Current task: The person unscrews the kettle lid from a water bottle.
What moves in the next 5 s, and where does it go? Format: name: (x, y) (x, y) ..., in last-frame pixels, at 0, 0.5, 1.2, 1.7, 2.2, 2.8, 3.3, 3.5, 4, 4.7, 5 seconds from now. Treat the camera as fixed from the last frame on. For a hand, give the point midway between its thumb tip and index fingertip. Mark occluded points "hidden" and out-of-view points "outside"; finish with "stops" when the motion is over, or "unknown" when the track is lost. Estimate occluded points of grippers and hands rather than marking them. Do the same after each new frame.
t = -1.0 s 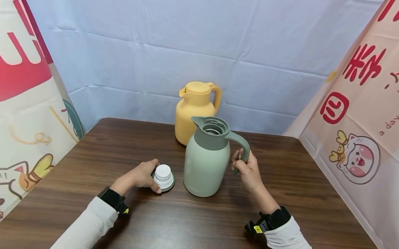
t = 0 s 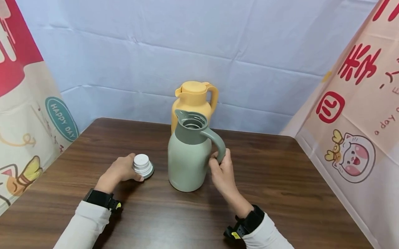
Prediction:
green thermos jug: (189, 154) (169, 142) (152, 129) (145, 122) stops
white and green jug stopper: (143, 166) (131, 156) (123, 145) (117, 141) stops
yellow thermos jug: (193, 108) (193, 108) (193, 108) (193, 108) (193, 108) (193, 108) (193, 108) (193, 108) (193, 108) (193, 108) (185, 117)
left hand: (144, 168) (133, 158) (126, 149) (119, 145) (119, 147) (121, 146) (122, 147) (127, 150) (141, 157) (163, 165) (172, 165)
right hand: (219, 157) (193, 145) (171, 128) (161, 122) (160, 124) (160, 126) (174, 129) (182, 126) (199, 119) (209, 109) (206, 106)

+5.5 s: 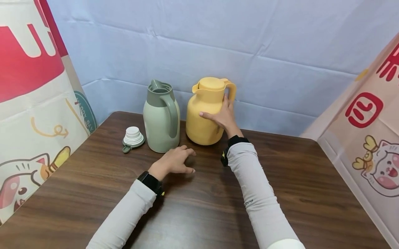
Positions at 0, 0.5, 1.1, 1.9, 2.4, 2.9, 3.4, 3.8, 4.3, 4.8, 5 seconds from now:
yellow thermos jug: (206, 114) (208, 116) (210, 119) (214, 132) (217, 141) (216, 145) stops
yellow and white jug lid: (211, 84) (214, 86) (216, 88) (222, 98) (225, 108) (225, 111) stops
left hand: (199, 163) (202, 166) (200, 168) (193, 178) (187, 184) (185, 186) (185, 176) (184, 169) (187, 164) (191, 164) (191, 164)

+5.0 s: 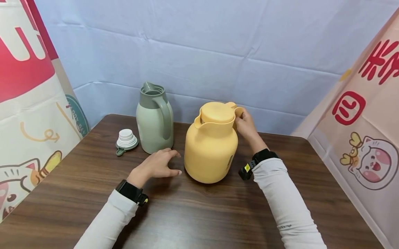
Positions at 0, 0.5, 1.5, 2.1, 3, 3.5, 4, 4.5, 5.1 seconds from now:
yellow thermos jug: (211, 145) (211, 145) (212, 147) (212, 153) (213, 158) stops
yellow and white jug lid: (218, 112) (218, 112) (219, 112) (219, 118) (221, 123) (220, 123) (220, 122) (222, 123) (225, 126)
left hand: (185, 164) (185, 165) (187, 165) (185, 169) (182, 159) (187, 151) (194, 137) (213, 130) (232, 126)
right hand: (239, 116) (240, 116) (251, 134) (253, 142) (254, 146) (253, 149) stops

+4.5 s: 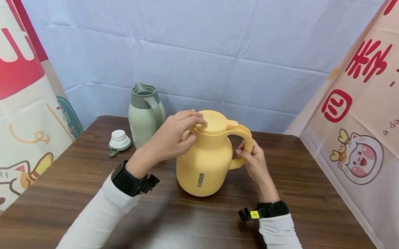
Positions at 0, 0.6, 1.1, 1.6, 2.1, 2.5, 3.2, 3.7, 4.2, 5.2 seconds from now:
left hand: (203, 129) (222, 124) (227, 121) (234, 123) (237, 121) (236, 121) (231, 118) (229, 116) (214, 110) (202, 124)

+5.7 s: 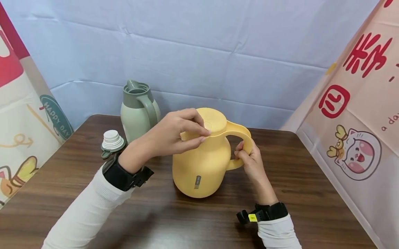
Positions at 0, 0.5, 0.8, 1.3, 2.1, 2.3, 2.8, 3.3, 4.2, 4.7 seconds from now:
left hand: (211, 138) (233, 131) (236, 124) (221, 106) (199, 108) (196, 112) (197, 112) (221, 118) (230, 118) (230, 110)

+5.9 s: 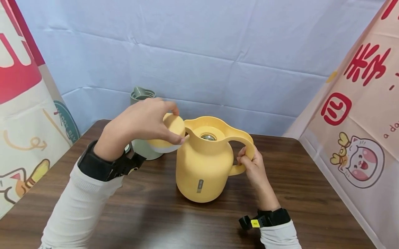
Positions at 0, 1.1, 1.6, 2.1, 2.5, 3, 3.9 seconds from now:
yellow and white jug lid: (167, 133) (158, 162) (156, 172) (154, 178) (154, 178) (156, 171) (159, 170)
left hand: (185, 130) (174, 162) (172, 170) (171, 176) (165, 173) (159, 173) (165, 169)

